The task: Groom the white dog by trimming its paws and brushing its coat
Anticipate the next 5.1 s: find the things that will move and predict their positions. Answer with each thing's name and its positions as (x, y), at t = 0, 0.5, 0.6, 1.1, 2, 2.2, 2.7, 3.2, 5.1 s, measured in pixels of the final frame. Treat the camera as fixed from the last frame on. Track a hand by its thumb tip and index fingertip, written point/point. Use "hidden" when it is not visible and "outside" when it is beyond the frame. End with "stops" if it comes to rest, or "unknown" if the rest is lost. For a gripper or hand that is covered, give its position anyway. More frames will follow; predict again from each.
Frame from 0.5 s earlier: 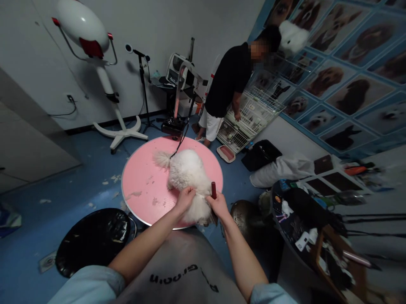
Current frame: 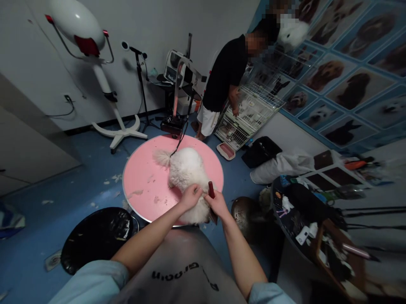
red-handled slicker brush: (212, 198) (216, 198) (215, 198) (211, 197) (215, 195) (220, 196) (220, 193) (225, 189) (235, 217)
shaggy white dog: (189, 177) (190, 177) (190, 176) (190, 175) (190, 176) (191, 176) (191, 174) (193, 174) (198, 181)
left hand: (201, 189)/(200, 193) (197, 187)/(198, 189) (198, 189)/(199, 189) (203, 190)/(203, 193) (202, 192)/(201, 195) (201, 190)/(200, 194) (211, 190)/(210, 194) (210, 184)/(209, 188) (212, 201)/(214, 200)
right hand: (205, 195)/(208, 198) (209, 195)/(211, 197) (209, 196)/(209, 196) (207, 196)/(208, 196) (210, 194)/(211, 196) (213, 194)/(213, 192) (212, 190)/(215, 194) (219, 188)/(219, 186) (234, 213)/(233, 215)

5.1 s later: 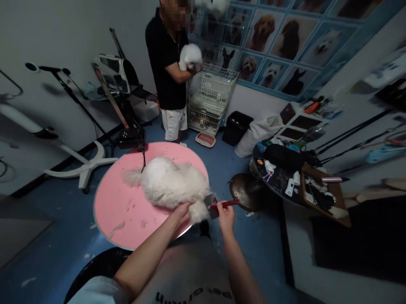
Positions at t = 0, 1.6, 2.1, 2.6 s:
red-handled slicker brush: (221, 204) (206, 196) (222, 211) (217, 197)
shaggy white dog: (174, 185) hidden (178, 180) (175, 176)
right hand: (217, 201)/(219, 202) (210, 208)/(207, 209) (218, 213)/(217, 215) (219, 204)/(215, 207)

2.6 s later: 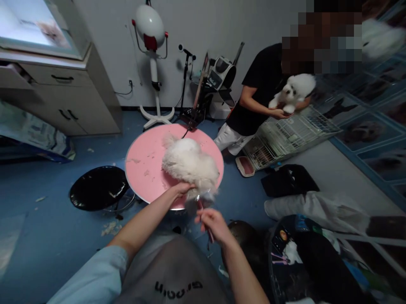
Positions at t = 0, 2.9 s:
red-handled slicker brush: (204, 213) (219, 169)
right hand: (198, 218)/(194, 218) (215, 156)/(210, 153)

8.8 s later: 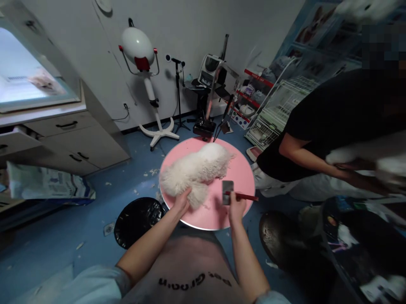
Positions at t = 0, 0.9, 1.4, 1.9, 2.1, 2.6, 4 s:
red-handled slicker brush: (235, 195) (206, 196) (222, 194) (223, 189) (210, 191) (198, 191) (216, 195)
shaggy white dog: (195, 170) (198, 158) (188, 155) (180, 155) (181, 155) (185, 155) (185, 157)
left hand: (191, 186)/(188, 182) (193, 182)/(194, 180) (185, 179)/(186, 181) (182, 178)/(184, 179) (182, 176)/(185, 179) (183, 177)/(187, 180) (185, 183)/(187, 185)
right hand: (225, 189)/(224, 191) (215, 191)/(216, 194) (210, 182)/(210, 185) (208, 179)/(210, 183) (208, 185)/(209, 188) (203, 185)/(205, 187) (214, 189)/(216, 193)

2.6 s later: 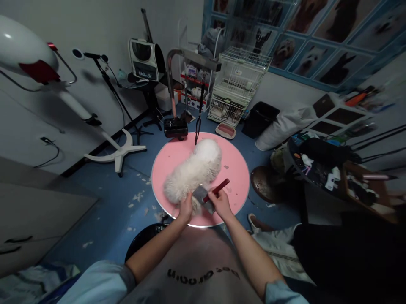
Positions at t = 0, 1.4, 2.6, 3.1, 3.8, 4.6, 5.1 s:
red-handled slicker brush: (210, 194) (225, 187) (224, 189) (214, 194) stops
shaggy white dog: (193, 172) (195, 174) hidden (198, 177) (214, 185) hidden hidden
right hand: (218, 188)/(219, 189) (227, 185)/(229, 187) (223, 187)/(224, 189) (217, 192)/(217, 194) outside outside outside

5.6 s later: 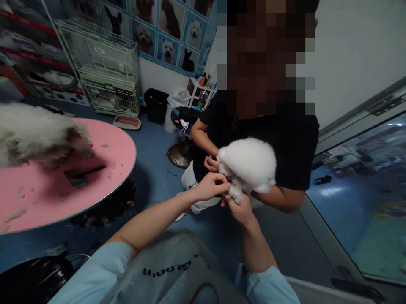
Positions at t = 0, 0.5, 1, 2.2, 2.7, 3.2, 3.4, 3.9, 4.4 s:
left hand: (232, 186)/(226, 190) (234, 188)/(232, 189) (229, 199)/(235, 192) (220, 184)/(222, 192) (222, 186)/(215, 193) (211, 179)/(214, 186) (223, 194)/(227, 191) (225, 193)/(226, 194) (197, 183)/(201, 186)
right hand: (225, 194)/(224, 203) (233, 196)/(231, 215) (231, 194)/(230, 216) (219, 190)/(220, 204) (216, 194)/(213, 196) (224, 189)/(222, 202) (228, 191)/(229, 208) (225, 192)/(226, 216) (208, 208)/(205, 209)

